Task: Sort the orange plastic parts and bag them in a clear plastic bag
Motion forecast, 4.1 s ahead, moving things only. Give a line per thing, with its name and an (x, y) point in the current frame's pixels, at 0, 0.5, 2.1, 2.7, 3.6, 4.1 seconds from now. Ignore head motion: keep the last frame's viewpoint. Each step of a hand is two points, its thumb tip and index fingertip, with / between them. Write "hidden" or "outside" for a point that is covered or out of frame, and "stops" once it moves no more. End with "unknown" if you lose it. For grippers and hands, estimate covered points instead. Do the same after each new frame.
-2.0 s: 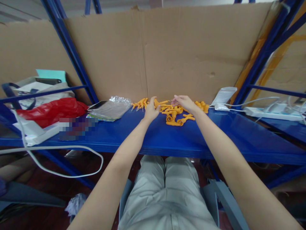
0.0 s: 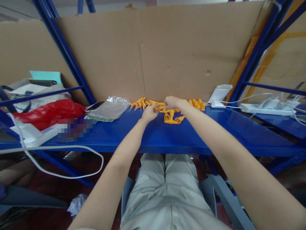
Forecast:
orange T-shaped plastic part: (187, 114) (187, 114) (187, 114) (180, 110) hidden hidden
left hand: (158, 111)/(159, 107) (154, 109)/(155, 104) (141, 106)/(139, 103) (148, 106)/(149, 105) (161, 120)/(169, 117) (162, 117)/(167, 115)
right hand: (166, 109)/(165, 108) (164, 107)/(163, 107) (150, 102)/(149, 102) (178, 111)/(176, 112) (181, 114)/(179, 115) (179, 115)/(182, 118)

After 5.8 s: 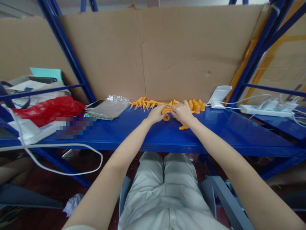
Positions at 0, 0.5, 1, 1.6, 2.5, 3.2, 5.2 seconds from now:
right hand: (172, 110)/(171, 108) (171, 110)/(171, 110) (172, 111)/(172, 109) (177, 110)/(173, 107) (174, 111)/(173, 109) (173, 111)/(172, 108) (194, 113)/(197, 112)

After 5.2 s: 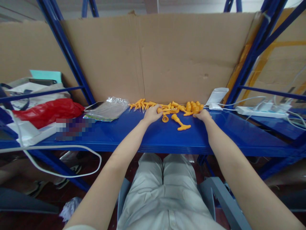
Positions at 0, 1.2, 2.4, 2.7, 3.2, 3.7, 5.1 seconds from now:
orange T-shaped plastic part: (189, 114) (188, 114) (184, 114) (183, 115) (173, 113) (166, 113) hidden
left hand: (161, 112)/(161, 108) (161, 112)/(161, 109) (161, 113)/(162, 109) (161, 112)/(162, 109) (159, 111)/(163, 105) (159, 108)/(160, 100) (167, 116)/(170, 113)

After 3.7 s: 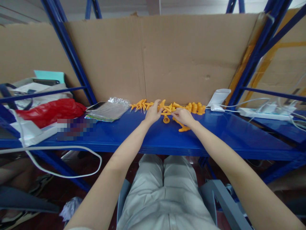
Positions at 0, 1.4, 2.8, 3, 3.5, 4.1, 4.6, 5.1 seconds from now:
orange T-handle with socket: (183, 127) (183, 127) (183, 127) (183, 127) (183, 127) (185, 123) (186, 123) (181, 119)
left hand: (160, 109)/(161, 101) (169, 117)/(171, 114) (163, 117)/(167, 116) (163, 117)/(166, 116) (158, 109)/(161, 109) (148, 105)/(149, 106) (150, 112)/(151, 107) (151, 110)/(150, 106)
right hand: (171, 113)/(171, 116) (167, 114)/(165, 116) (172, 118)/(171, 121) (176, 113)/(175, 113) (177, 120)/(175, 116) (177, 121)/(175, 115) (176, 119)/(175, 119) (176, 110)/(177, 110)

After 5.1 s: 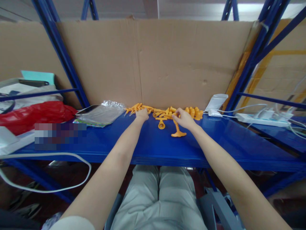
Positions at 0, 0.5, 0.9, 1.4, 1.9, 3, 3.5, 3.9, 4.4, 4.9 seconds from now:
orange T-handle with socket: (177, 128) (172, 112) (167, 114) (163, 116) (162, 114) stops
left hand: (147, 114)/(146, 111) (169, 122)/(173, 118) (164, 116)/(166, 110) (157, 117)/(160, 113) (155, 113)/(157, 105) (155, 114)/(155, 104) (155, 114)/(155, 105) (157, 117)/(155, 109) (154, 115)/(155, 105) (155, 116)/(155, 106)
right hand: (173, 115)/(174, 115) (174, 112)/(174, 109) (169, 116)/(166, 107) (170, 120)/(166, 116) (171, 111)/(170, 113) stops

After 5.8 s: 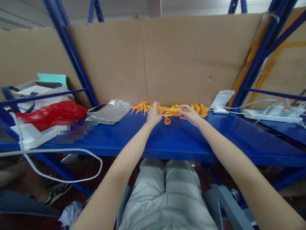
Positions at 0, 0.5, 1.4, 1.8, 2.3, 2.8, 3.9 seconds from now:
right hand: (176, 110)/(179, 108) (178, 113)/(180, 109) (177, 117)/(178, 112) (178, 120)/(176, 115) unknown

